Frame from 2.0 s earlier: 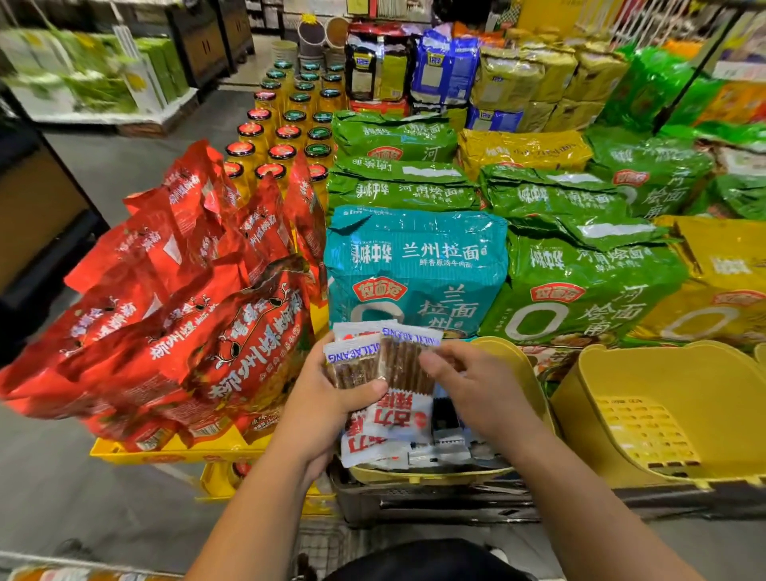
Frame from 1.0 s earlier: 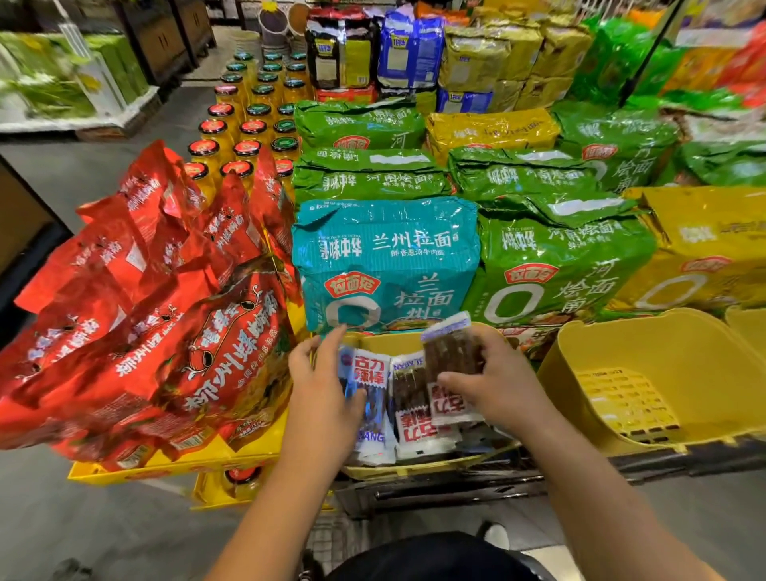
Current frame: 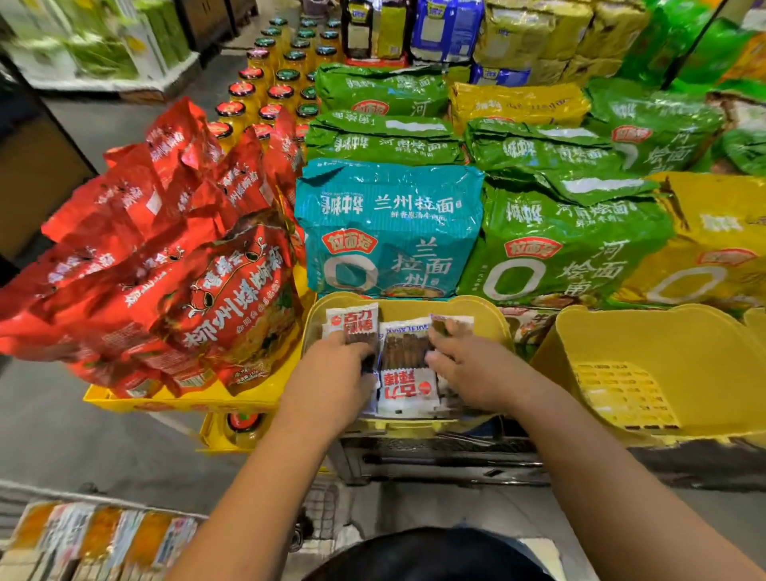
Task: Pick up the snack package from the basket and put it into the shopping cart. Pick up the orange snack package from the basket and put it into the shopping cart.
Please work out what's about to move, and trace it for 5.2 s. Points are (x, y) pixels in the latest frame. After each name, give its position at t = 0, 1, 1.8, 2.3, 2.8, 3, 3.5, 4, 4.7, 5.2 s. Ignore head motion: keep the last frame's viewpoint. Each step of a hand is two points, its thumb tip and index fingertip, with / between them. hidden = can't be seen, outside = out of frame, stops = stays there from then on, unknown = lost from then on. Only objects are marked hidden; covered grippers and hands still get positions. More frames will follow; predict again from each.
left hand: (371, 371)/(374, 340) (290, 560)/(249, 529) outside outside outside outside outside outside outside outside
right hand: (427, 359)/(430, 321) (429, 415)/(411, 382) outside outside outside outside outside outside outside outside

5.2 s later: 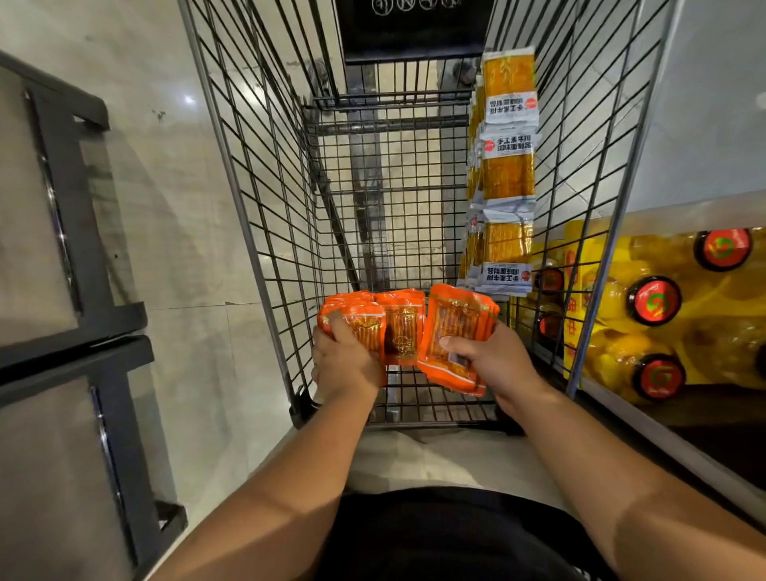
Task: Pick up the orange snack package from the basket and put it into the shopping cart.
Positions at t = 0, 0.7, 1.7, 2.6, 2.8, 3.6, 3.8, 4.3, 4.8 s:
bunch of orange snack packets: (457, 337) (453, 333) (459, 323) outside hidden outside outside hidden outside
bunch of orange snack packets: (356, 329) (358, 325) (327, 333) outside outside outside outside outside outside
left hand: (373, 353)/(330, 309) (373, 355)/(323, 320) (347, 370)/(327, 304) outside unknown
right hand: (435, 343)/(448, 316) (432, 338)/(444, 314) (444, 340)/(443, 307) outside unknown

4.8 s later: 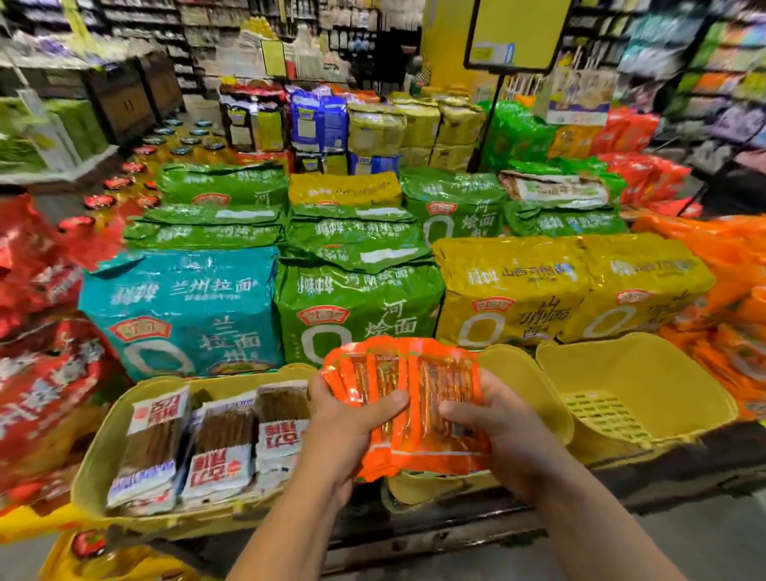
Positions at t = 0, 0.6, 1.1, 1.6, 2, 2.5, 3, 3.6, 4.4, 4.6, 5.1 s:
bunch of orange snack packets: (445, 405) (450, 371) (425, 442) (447, 438) (450, 446) (460, 438) (460, 438) (460, 438) (460, 438) hidden hidden
bunch of orange snack packets: (371, 401) (370, 379) (354, 389) (350, 400) (368, 389) (403, 383) (420, 380) (406, 383) (366, 377) (372, 373) (390, 370)
left hand: (411, 402)/(357, 361) (402, 391)/(348, 352) (378, 391)/(337, 364) (371, 401)/(333, 373) (388, 393)/(353, 362) (393, 369)/(387, 355) (430, 384)/(396, 350) (409, 371)/(373, 347) (383, 363)/(347, 342) (389, 359)/(355, 338) (405, 357)/(379, 337)
right hand: (437, 410)/(429, 374) (457, 375)/(442, 356) (433, 449)/(430, 432) (470, 443)/(468, 433) (483, 404)/(479, 404) (453, 336)/(439, 366) (456, 376)/(453, 359) (463, 381)/(458, 359) (452, 410)/(457, 407) (451, 425)/(458, 412) (466, 419)/(464, 412)

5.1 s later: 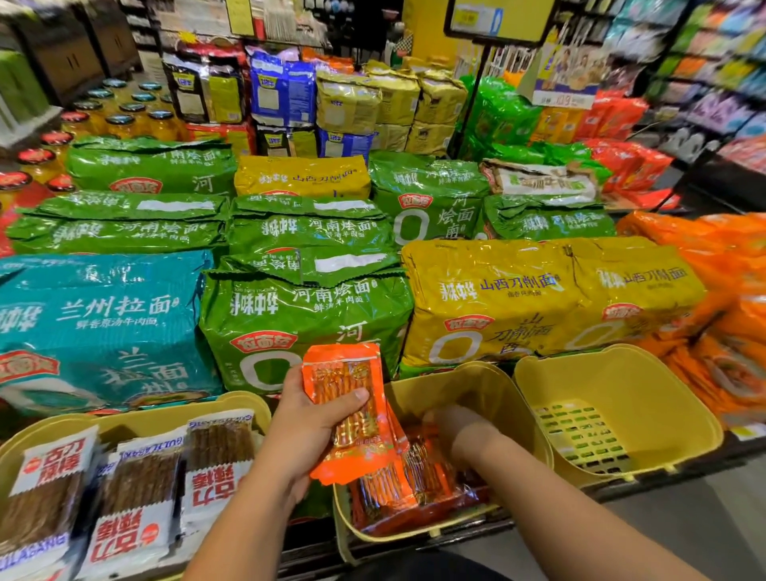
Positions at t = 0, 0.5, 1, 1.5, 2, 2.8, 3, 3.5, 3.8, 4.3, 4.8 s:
bunch of orange snack packets: (348, 410) (370, 416) (374, 412) (381, 412) (382, 403) (314, 401) (321, 406) (325, 408) (327, 408) (337, 416) (368, 423)
left hand: (366, 395)/(337, 366) (353, 396)/(352, 368) (364, 398)/(342, 363) (370, 399)/(375, 384) (386, 401)/(373, 374) (335, 400)/(325, 373) (342, 404)/(329, 373) (346, 406)/(336, 376) (347, 408)/(341, 379) (336, 407)/(339, 388) (374, 399)/(370, 393)
right hand: (438, 445)/(436, 434) (424, 355)/(403, 391) (421, 394)/(427, 366) (404, 396)/(397, 377) (407, 399)/(397, 379) (429, 438)/(428, 413) (367, 482)/(380, 455) (417, 456)/(422, 437) (442, 445)/(454, 428) (420, 439)/(441, 446) (378, 438)/(384, 396)

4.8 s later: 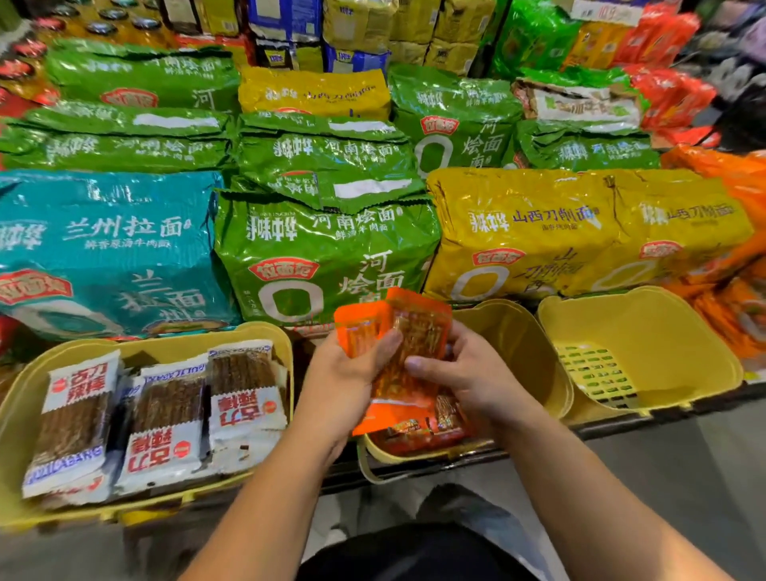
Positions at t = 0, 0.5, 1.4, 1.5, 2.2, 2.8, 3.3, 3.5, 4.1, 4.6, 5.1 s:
bunch of orange snack packets: (393, 356) (413, 383) (458, 393) (458, 393) (435, 406) stops
left hand: (401, 332)/(395, 326) (366, 370)/(370, 369) (372, 422)/(367, 359) (372, 421)/(363, 360) (383, 401)/(341, 366) outside outside outside outside outside outside
right hand: (404, 370)/(408, 331) (409, 401)/(405, 383) (471, 394)/(453, 342) (469, 402)/(439, 368) (463, 409)/(435, 361) outside outside outside outside outside outside

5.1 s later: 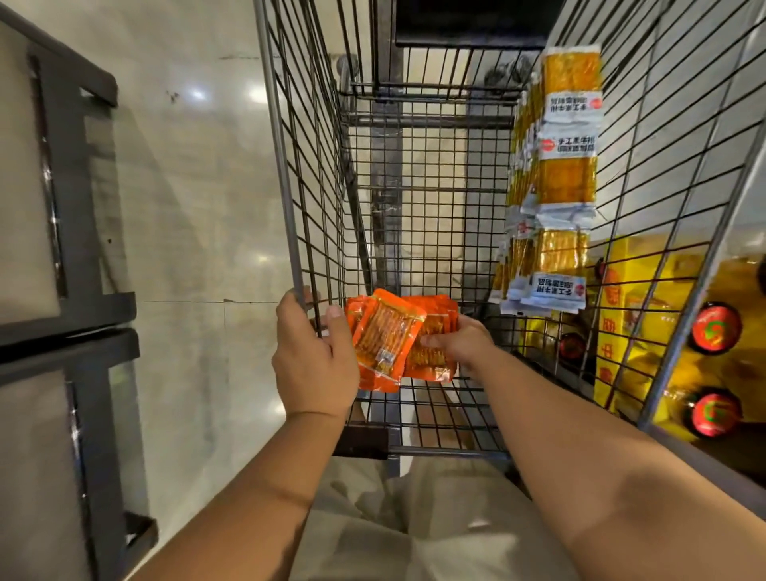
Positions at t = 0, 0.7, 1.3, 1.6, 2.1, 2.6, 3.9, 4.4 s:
bunch of orange snack packets: (431, 339) (389, 297) (264, 314) (255, 333) (249, 349) (207, 376) hidden hidden
bunch of orange snack packets: (385, 339) (385, 339) (378, 338) (375, 337) (370, 336) (483, 319) hidden hidden
left hand: (329, 302)/(302, 286) (417, 343)/(367, 269) (287, 334)/(237, 297) (288, 360)/(243, 313) (278, 383)/(257, 329) (251, 463)/(227, 309) unknown
right hand: (416, 346)/(431, 324) (436, 257)/(401, 293) (369, 345)/(384, 346) (363, 346)/(388, 335) (356, 351)/(378, 331) (494, 366)/(470, 303) unknown

